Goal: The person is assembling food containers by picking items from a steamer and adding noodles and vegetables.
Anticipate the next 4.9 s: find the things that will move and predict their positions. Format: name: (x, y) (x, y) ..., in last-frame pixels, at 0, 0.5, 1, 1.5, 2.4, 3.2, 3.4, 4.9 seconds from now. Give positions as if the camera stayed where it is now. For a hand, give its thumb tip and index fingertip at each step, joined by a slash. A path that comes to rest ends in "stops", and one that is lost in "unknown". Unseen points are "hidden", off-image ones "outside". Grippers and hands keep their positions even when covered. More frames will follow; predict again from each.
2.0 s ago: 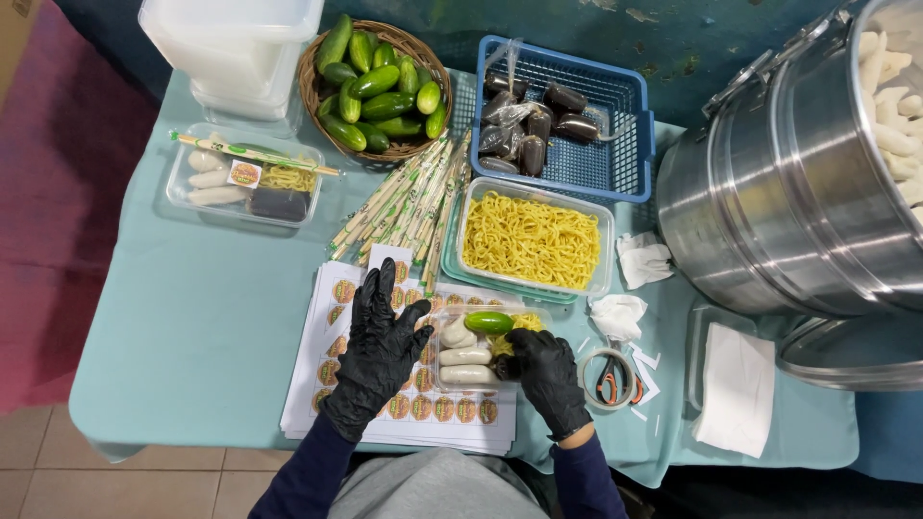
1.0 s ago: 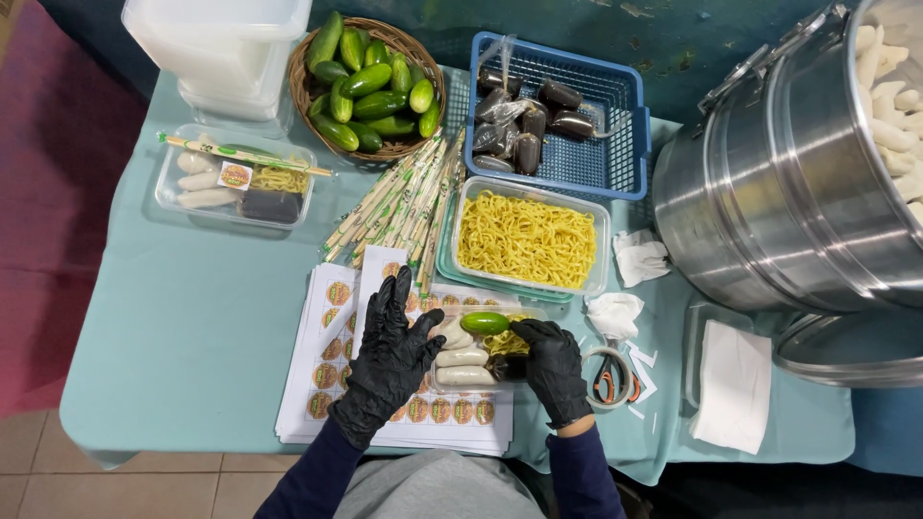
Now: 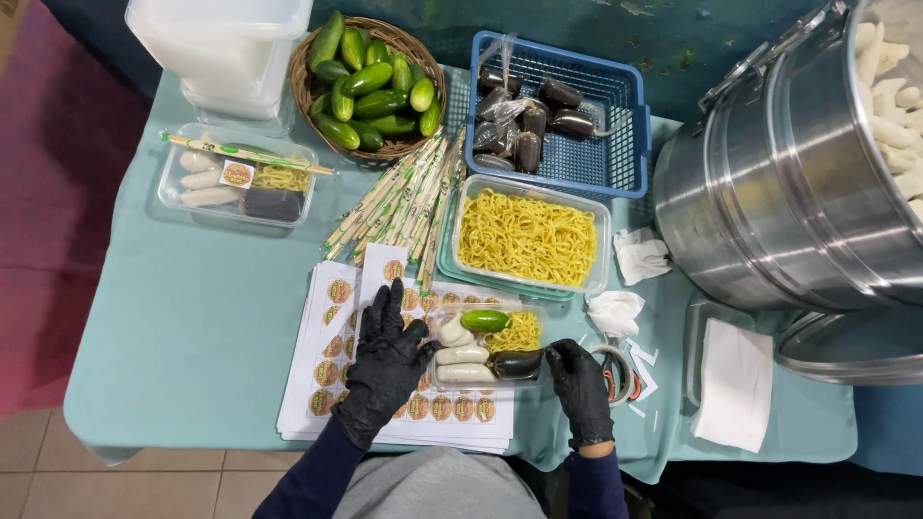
pinch of yellow noodles: hidden hidden hidden hidden (533, 204) (656, 290) (613, 310) (494, 345)
left hand: (431, 340)/(420, 333) (429, 344)/(422, 314) (418, 348)/(416, 326) (428, 350)/(422, 325) (436, 356)/(428, 327) (434, 357)/(427, 330) (438, 352)/(429, 338) (470, 348)/(466, 333)
right hand: (552, 350)/(550, 352) (552, 350)/(547, 358) (531, 272)/(529, 265) (466, 259)/(470, 226) (536, 214)/(537, 197) (659, 287)/(661, 267) (615, 311)/(617, 300) (492, 364)/(499, 342)

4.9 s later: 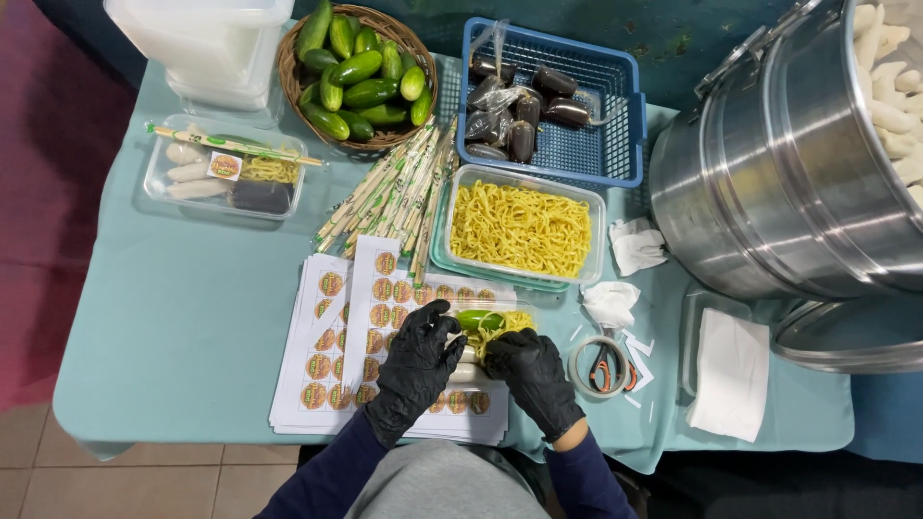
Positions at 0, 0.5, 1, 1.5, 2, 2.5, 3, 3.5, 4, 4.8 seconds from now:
left hand: (462, 340)/(458, 325) (466, 345)/(457, 324) (489, 334)/(477, 293) (498, 334)/(503, 294) (508, 334)/(501, 281) (480, 352)/(484, 314) (486, 343)/(463, 293) (489, 373)/(477, 333) (486, 370)/(474, 327) (486, 371)/(502, 330)
right hand: (486, 356)/(493, 334) (489, 335)/(492, 318) (489, 325)/(495, 307) (484, 349)/(502, 322) (490, 357)/(499, 326) (515, 367)/(485, 350) (520, 338)/(504, 311) (514, 356)/(498, 336) (504, 354)/(497, 340) (523, 353)/(511, 337)

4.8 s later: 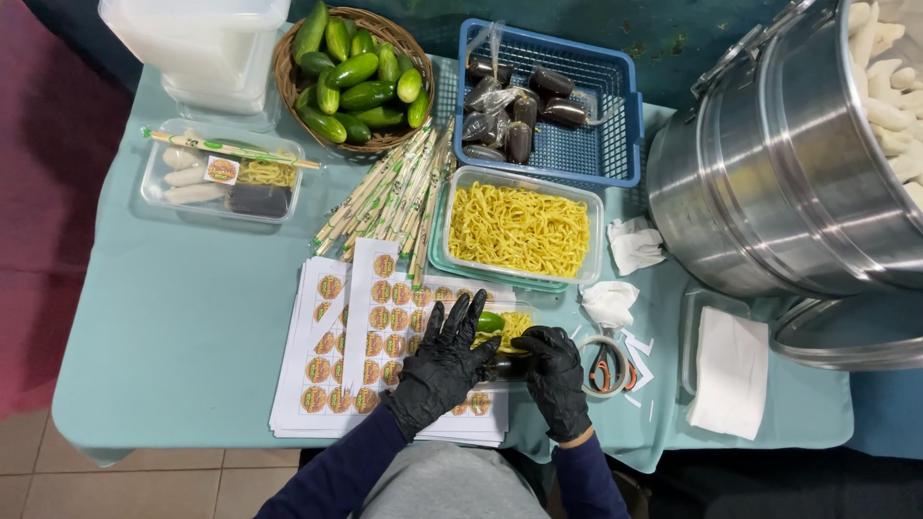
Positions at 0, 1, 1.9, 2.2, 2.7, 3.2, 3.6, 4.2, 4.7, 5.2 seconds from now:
left hand: (487, 371)/(503, 331) (502, 332)/(491, 288) (497, 333)/(494, 290) (494, 330)/(486, 284) (495, 322)/(465, 271) (488, 321)/(455, 272) (479, 301)/(431, 259) (463, 292)/(414, 259) (437, 318)/(409, 298) (438, 346)/(422, 345)
right hand: (524, 353)/(512, 337) (495, 345)/(502, 327) (523, 340)/(522, 335) (502, 348)/(501, 340) (494, 356)/(489, 337) (487, 355)/(491, 332) (488, 360)/(485, 339) (532, 346)/(506, 331) (556, 345)/(540, 332) (548, 355)/(547, 363)

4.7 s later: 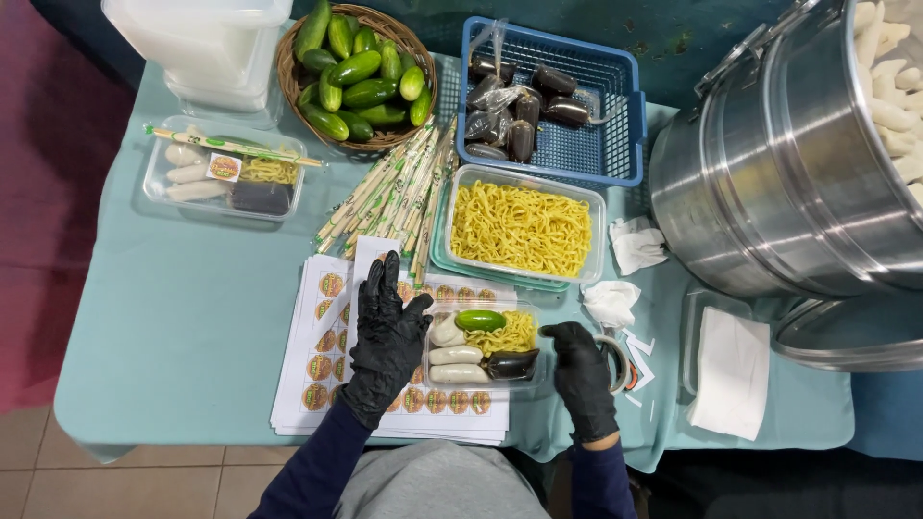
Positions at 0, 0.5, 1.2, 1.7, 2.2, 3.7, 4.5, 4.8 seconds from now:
clear plastic food container being packed: (483, 346) (483, 346) (472, 333) (402, 315) (442, 340) (480, 335) stops
clear plastic lid: hidden hidden hidden (482, 346) (558, 333) (483, 331) stops
left hand: (438, 317)/(410, 297) (438, 344)/(422, 344) (412, 330)/(405, 300) (334, 325)/(326, 295) (386, 339)/(380, 308) (433, 317)/(423, 282) (428, 315)/(431, 286) (424, 311)/(428, 283)
right hand: (556, 345)/(541, 331) (549, 355)/(548, 362) (559, 346)/(552, 357) (541, 345)/(544, 347) (610, 354)/(623, 339) (545, 347)/(563, 324) (543, 350)/(547, 327) (542, 343)/(547, 318)

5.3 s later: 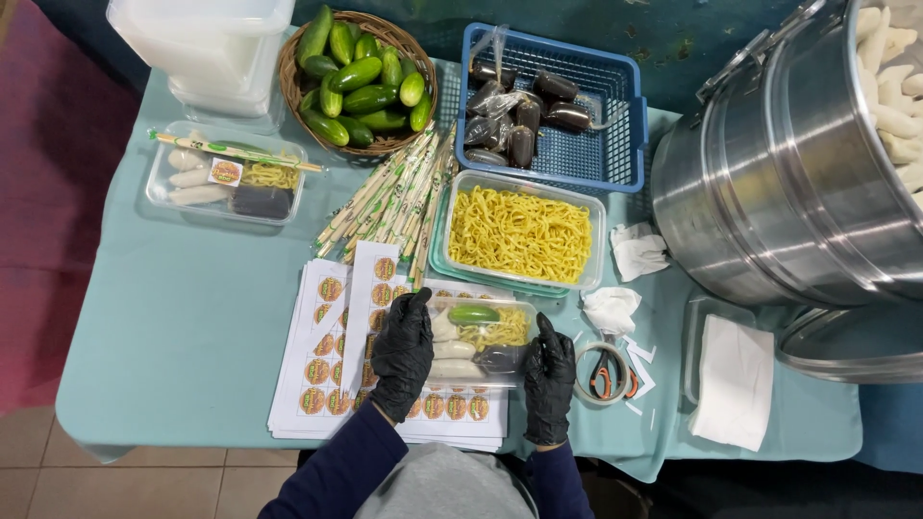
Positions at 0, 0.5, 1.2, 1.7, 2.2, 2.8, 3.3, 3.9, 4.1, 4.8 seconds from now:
left hand: (423, 316)/(425, 289) (432, 306)/(438, 280) (434, 318)/(450, 290) (413, 288)/(449, 279) (412, 289)/(448, 278) (410, 287)/(448, 277) (410, 286)/(448, 277) (408, 288)/(449, 279) (410, 288)/(451, 279) (424, 289)/(466, 281)
right hand: (539, 344)/(543, 317) (543, 348)/(551, 322) (527, 350)/(525, 309) (526, 341)/(521, 306) (521, 345)/(520, 306) (514, 355)/(520, 304) (516, 350)/(522, 305) (506, 343)/(523, 307) (504, 344)/(522, 308) (494, 331)/(485, 303)

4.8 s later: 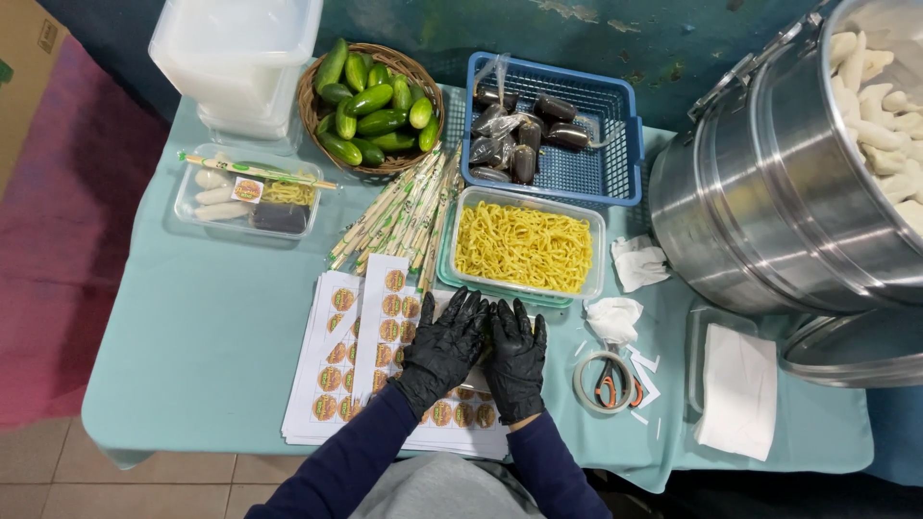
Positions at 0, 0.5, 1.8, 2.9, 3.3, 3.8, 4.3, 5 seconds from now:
left hand: (427, 300)/(468, 293) (424, 299)/(465, 291) (433, 310)/(463, 296) (453, 334)/(438, 296) stops
right hand: (495, 341)/(486, 313) (523, 356)/(516, 315) (478, 338)/(477, 311) (534, 355)/(546, 320) (534, 353)/(545, 320) (540, 354)/(546, 320) (545, 353)/(547, 321) (547, 348)/(548, 319)

